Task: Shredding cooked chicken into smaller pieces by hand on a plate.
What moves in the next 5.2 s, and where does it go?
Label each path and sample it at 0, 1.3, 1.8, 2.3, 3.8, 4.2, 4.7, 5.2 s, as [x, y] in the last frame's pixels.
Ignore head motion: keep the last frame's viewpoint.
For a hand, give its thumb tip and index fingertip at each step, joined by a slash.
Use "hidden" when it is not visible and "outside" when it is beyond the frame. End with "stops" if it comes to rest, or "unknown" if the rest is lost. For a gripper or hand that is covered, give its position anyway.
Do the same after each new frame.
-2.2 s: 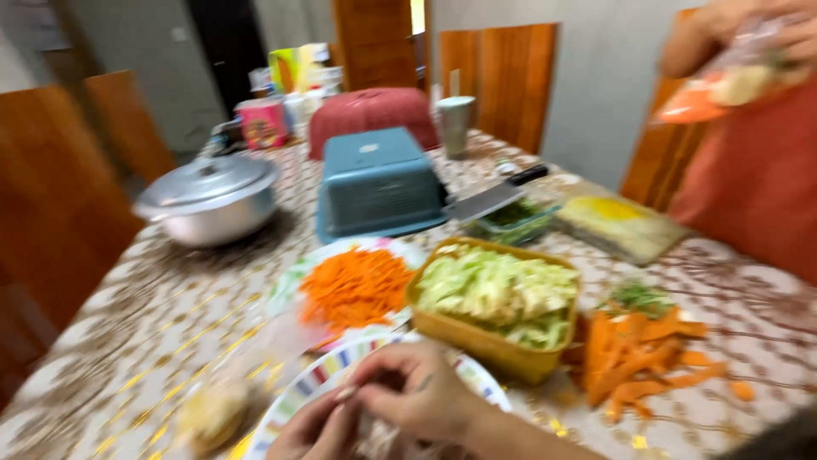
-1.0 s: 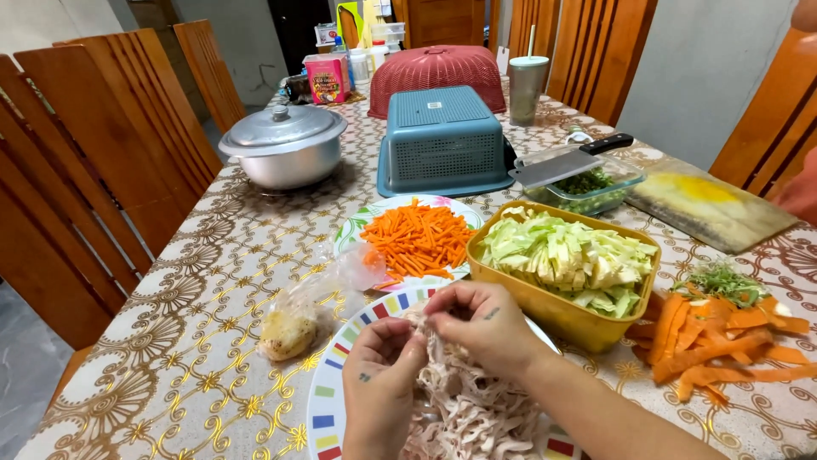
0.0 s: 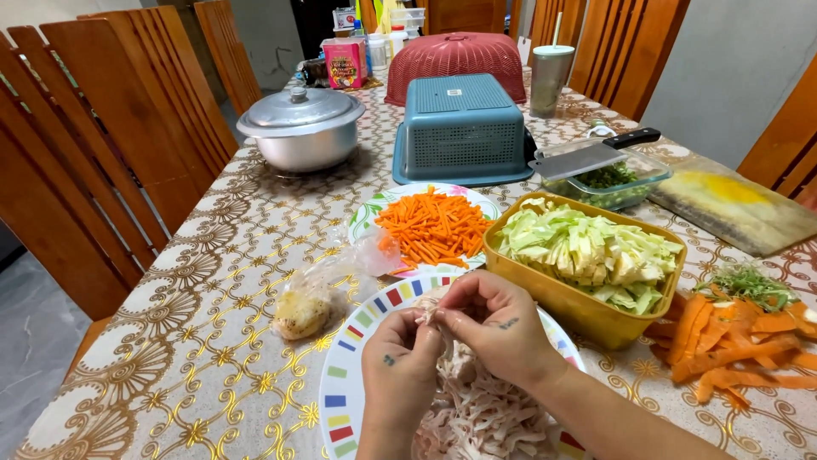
piece of cooked chicken: [429, 312] [458, 321] [472, 303] [464, 300] [450, 283] [458, 272] [481, 265] [458, 274]
large bone-in chicken chunk: hidden hidden hidden hidden [418, 357] [422, 356] [417, 354] [408, 371]
left hand: [433, 323]/[435, 322] [457, 340]/[445, 329] [466, 313]/[461, 288] [448, 328]/[435, 301] [434, 292]/[434, 277] [437, 295]/[435, 283] [426, 286]/[423, 283] [436, 291]/[435, 282]
right hand: [444, 316]/[447, 306] [488, 306]/[474, 296] [477, 320]/[478, 286] [465, 322]/[473, 291] [458, 295]/[444, 266] [459, 278]/[446, 271] [485, 271]/[476, 262] [467, 281]/[457, 267]

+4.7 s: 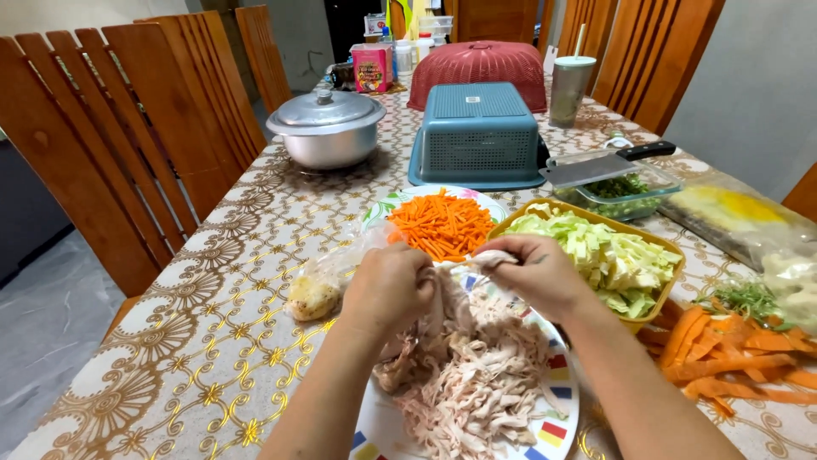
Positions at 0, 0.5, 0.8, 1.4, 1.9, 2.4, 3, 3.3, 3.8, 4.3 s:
piece of cooked chicken: [483, 261] [460, 268] [459, 276] [438, 287] [444, 288] [440, 296] [436, 290] [439, 297] [430, 285] [431, 289]
large bone-in chicken chunk: [415, 342] [406, 359] hidden hidden hidden hidden hidden hidden hidden hidden
left hand: [427, 277]/[424, 274] [438, 283]/[438, 275] [455, 296]/[455, 275] [434, 301]/[438, 291] [441, 301]/[444, 290] [444, 305]/[448, 301] [429, 299]/[431, 296] [442, 307]/[440, 296] [420, 286]/[421, 287] [428, 297]/[430, 288]
right hand: [488, 268]/[479, 258] [468, 275]/[460, 261] [459, 281]/[456, 275] [449, 305]/[442, 288] [454, 301]/[445, 284] [458, 302]/[450, 292] [470, 302]/[455, 294] [453, 303]/[446, 294] [505, 256]/[501, 254] [476, 314]/[469, 306]

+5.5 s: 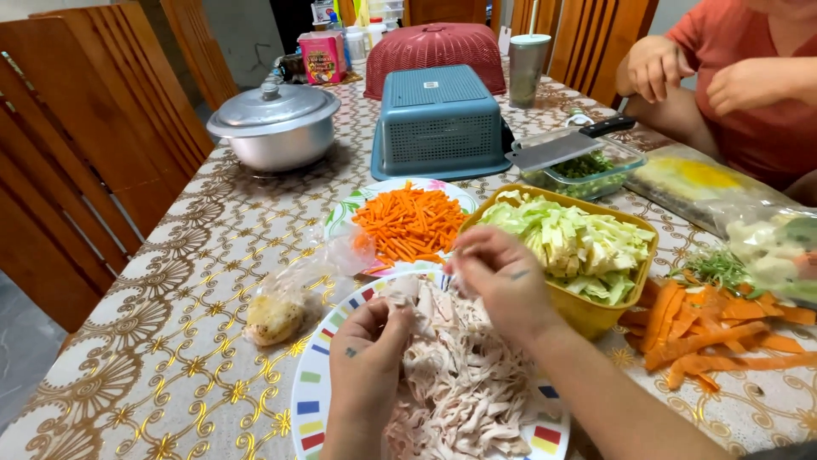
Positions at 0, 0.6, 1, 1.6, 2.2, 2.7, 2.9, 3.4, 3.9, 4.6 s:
piece of cooked chicken: [402, 299] [403, 313] [366, 322] [416, 301] [409, 305] [403, 302] [411, 302] [410, 301] [420, 301] [420, 303]
left hand: [399, 311]/[403, 305] [403, 328]/[402, 316] [361, 317]/[364, 315] [414, 312]/[420, 306] [407, 311]/[416, 308] [389, 303]/[395, 298] [408, 312]/[414, 305] [409, 309]/[412, 306] [414, 311]/[416, 304] [402, 318]/[408, 298]
right hand: [463, 258]/[456, 254] [425, 309]/[425, 308] [482, 249]/[481, 251] [440, 308]/[429, 300] [449, 284]/[446, 284] [441, 302]/[438, 300] [430, 311]/[422, 304] [425, 311]/[432, 307] [435, 294]/[433, 292] [439, 290]/[430, 288]

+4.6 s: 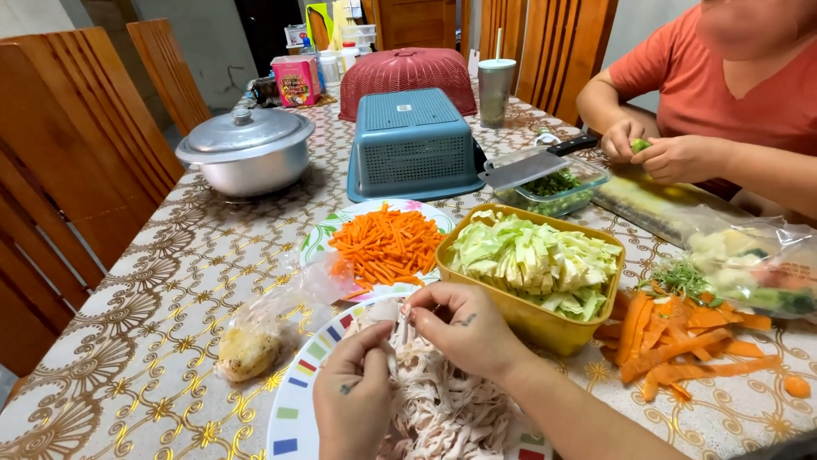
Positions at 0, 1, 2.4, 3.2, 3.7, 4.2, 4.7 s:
piece of cooked chicken: [397, 328] [383, 332] [350, 340] [399, 338] [405, 344] [385, 344] [393, 340]
left hand: [379, 345]/[386, 324] [385, 340]/[390, 334] [354, 340]/[354, 340] [401, 366]/[404, 355] [406, 360]/[395, 333] [389, 357]/[381, 335] [393, 357]/[389, 345]
right hand: [415, 315]/[407, 313] [401, 336]/[388, 327] [456, 271]/[455, 267] [414, 342]/[412, 332] [417, 347]/[413, 337] [412, 351]/[406, 345] [412, 347]/[400, 340]

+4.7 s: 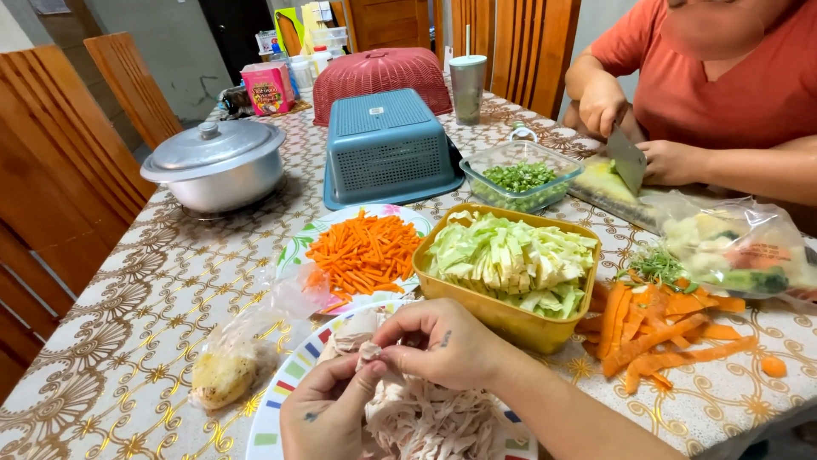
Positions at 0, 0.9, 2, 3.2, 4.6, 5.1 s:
right hand: [387, 361]/[376, 353] [378, 360]/[371, 351] [388, 338]/[387, 330] [385, 354]/[373, 349] [387, 353]/[378, 349] [396, 331]/[387, 328]

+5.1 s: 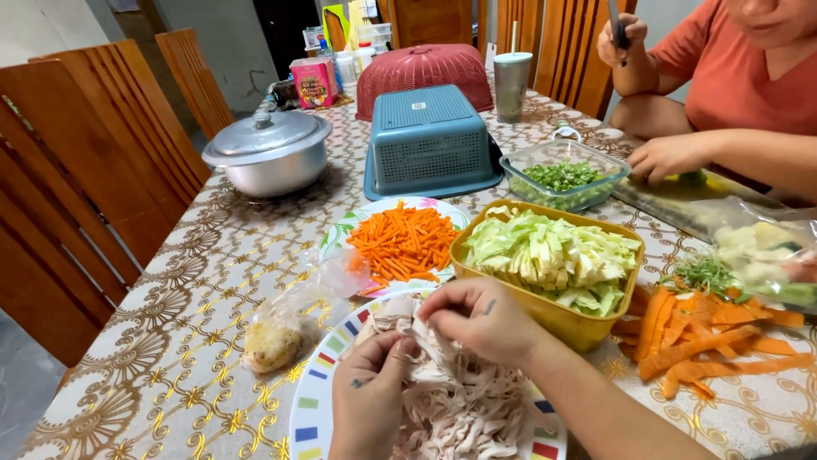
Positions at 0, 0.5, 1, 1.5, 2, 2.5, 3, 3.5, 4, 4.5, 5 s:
right hand: [436, 314]/[427, 310] [433, 313]/[432, 311] [427, 339]/[418, 332] [428, 331]/[426, 328] [429, 334]/[419, 326] [424, 337]/[419, 334] [434, 314]/[423, 308] [448, 285]/[446, 284] [425, 337]/[415, 331] [424, 326]/[423, 323] [449, 324]/[434, 322]

